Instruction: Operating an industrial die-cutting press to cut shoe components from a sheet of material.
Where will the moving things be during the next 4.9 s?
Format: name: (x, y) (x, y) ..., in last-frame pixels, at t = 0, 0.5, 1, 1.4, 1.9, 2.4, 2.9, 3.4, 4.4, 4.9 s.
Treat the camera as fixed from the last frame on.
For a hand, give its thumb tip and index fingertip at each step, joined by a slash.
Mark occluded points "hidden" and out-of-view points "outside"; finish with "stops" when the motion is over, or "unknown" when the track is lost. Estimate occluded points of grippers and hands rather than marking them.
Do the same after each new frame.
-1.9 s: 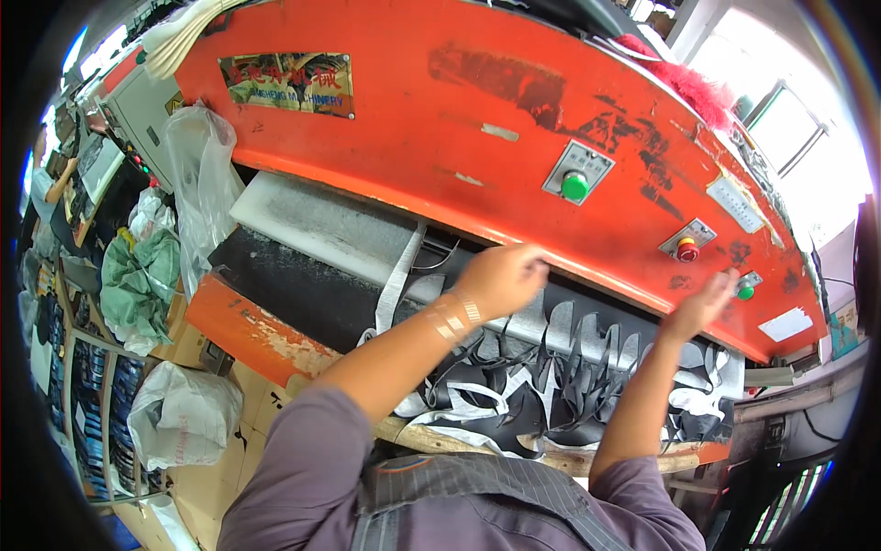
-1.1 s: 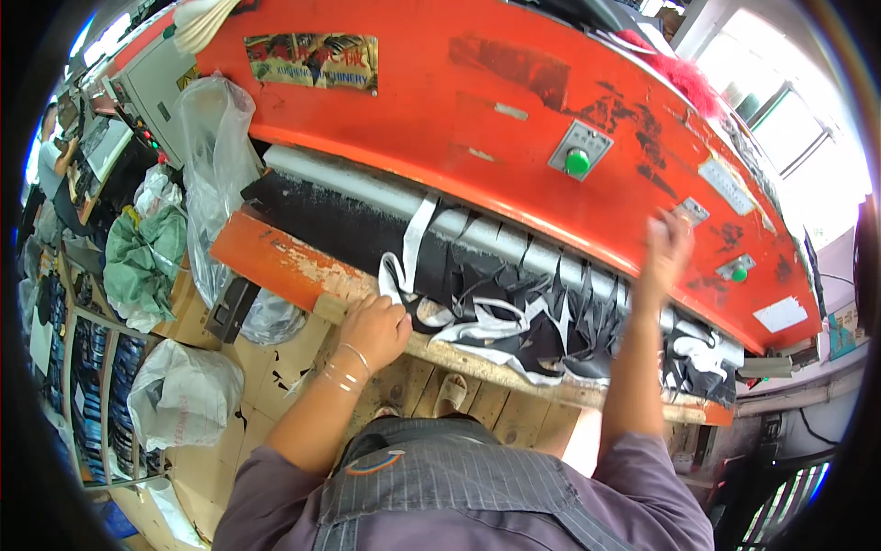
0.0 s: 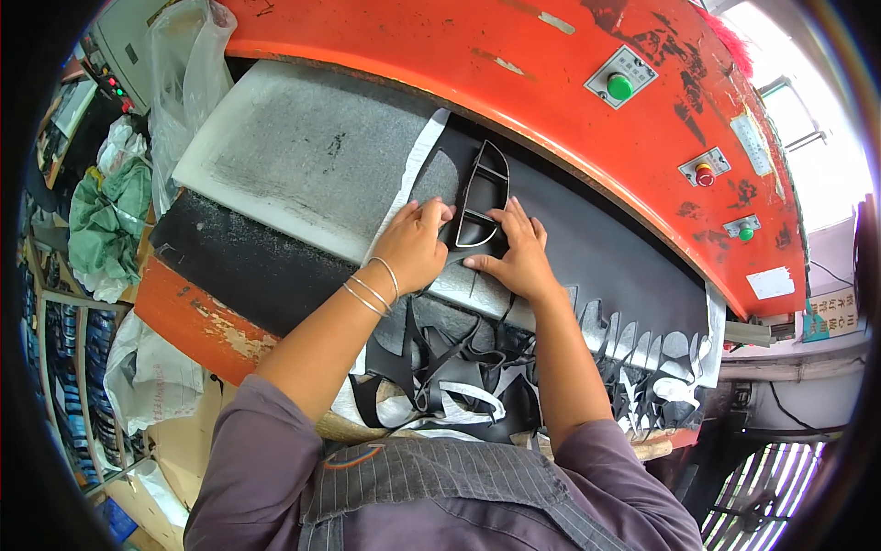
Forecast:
curved steel cutting die: (482, 196) (481, 211) hidden hidden hidden hidden (477, 201) (523, 186) hidden hidden
sliding press table with white cutting board and wooden handle: (351, 248) (351, 248) (351, 248) (351, 248) (327, 304) (325, 301) (351, 234) (351, 234) (351, 234) (328, 272)
black material sheet with cut-outs and white backing: (571, 289) (571, 289) (571, 289) (571, 289) (543, 341) (533, 317) (533, 299) (533, 299) (533, 299) (519, 319)
left hand: (430, 236)/(440, 211) (433, 225)/(438, 197) (628, 241)/(597, 242) (571, 344)/(555, 332) (420, 400)/(396, 394) (394, 408)/(364, 405) (431, 287)/(434, 259) (470, 230)/(479, 213) (629, 210)/(608, 205) (377, 403)/(358, 406)
right hand: (464, 264)/(491, 211) (492, 264)/(529, 207) (761, 308)/(759, 315) (755, 306)/(750, 325) (553, 445)/(574, 425) (502, 457)/(523, 445) (447, 208)/(484, 192) (504, 233)/(530, 197) (754, 282)/(755, 294) (555, 300)/(578, 266)

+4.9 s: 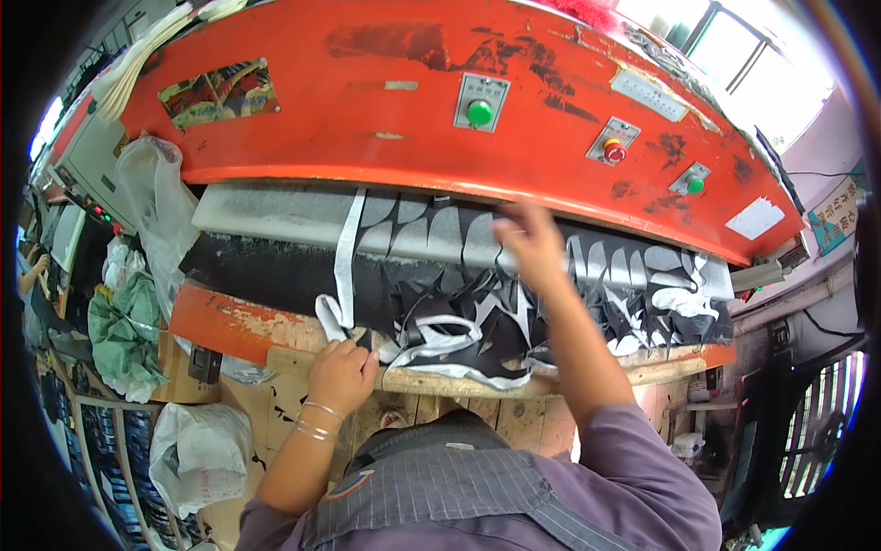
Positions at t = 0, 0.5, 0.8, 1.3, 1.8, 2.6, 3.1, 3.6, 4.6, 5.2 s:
curved steel cutting die: hidden (450, 176) (457, 168) (481, 174) (484, 179) (484, 179) (484, 179) (496, 174) (514, 198) hidden
sliding press table with white cutting board and wooden handle: (324, 262) (334, 237) (334, 237) (334, 237) (334, 237) (304, 260) (302, 246) (303, 271) stops
black material sheet with cut-outs and white backing: (502, 282) (503, 249) (503, 249) (503, 249) (503, 249) (525, 291) (517, 272) (519, 280) stops
left hand: (376, 357)/(362, 366) (406, 301)/(398, 298) (427, 242)/(428, 227) (458, 217)/(461, 205) (464, 199)/(462, 190) (501, 381)/(490, 382) (491, 365)/(479, 367) (522, 369)/(541, 349) (490, 210)/(493, 197) (519, 302)/(503, 308)
right hand: (498, 230)/(511, 201) (439, 190)/(471, 177) (455, 174)/(473, 169) (484, 230)/(496, 198) (522, 197)/(539, 167) (522, 405)/(523, 373) (524, 366)/(523, 352) (495, 177)/(508, 169) (532, 222)/(539, 190) (595, 304)/(604, 279)

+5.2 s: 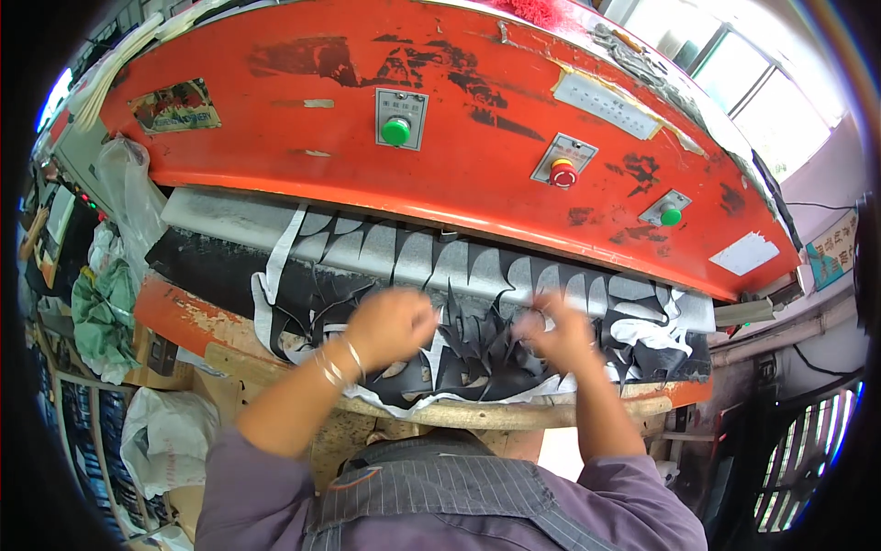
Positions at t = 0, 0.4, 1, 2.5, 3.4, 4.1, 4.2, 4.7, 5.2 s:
curved steel cutting die: hidden hidden (471, 201) hidden (493, 217) (523, 213) (530, 209) (521, 227) hidden
sliding press table with white cutting board and wooden handle: (256, 262) (262, 257) (271, 249) (271, 249) (260, 250) stops
left hand: (438, 319)/(422, 323) (431, 397)/(421, 397) (442, 285)/(446, 261) (440, 143)/(421, 157) (463, 362)/(449, 360) (496, 245)/(499, 228) (496, 243)/(500, 225) (490, 238)/(490, 224) (457, 220)/(440, 236)
right hand: (529, 332)/(545, 305) (447, 421)/(458, 401) (453, 206)/(479, 199) (667, 189)/(703, 186) (475, 274)/(501, 261) (517, 259)/(536, 227) (519, 266)/(535, 227) (526, 258)/(544, 217) (621, 241)/(655, 214)

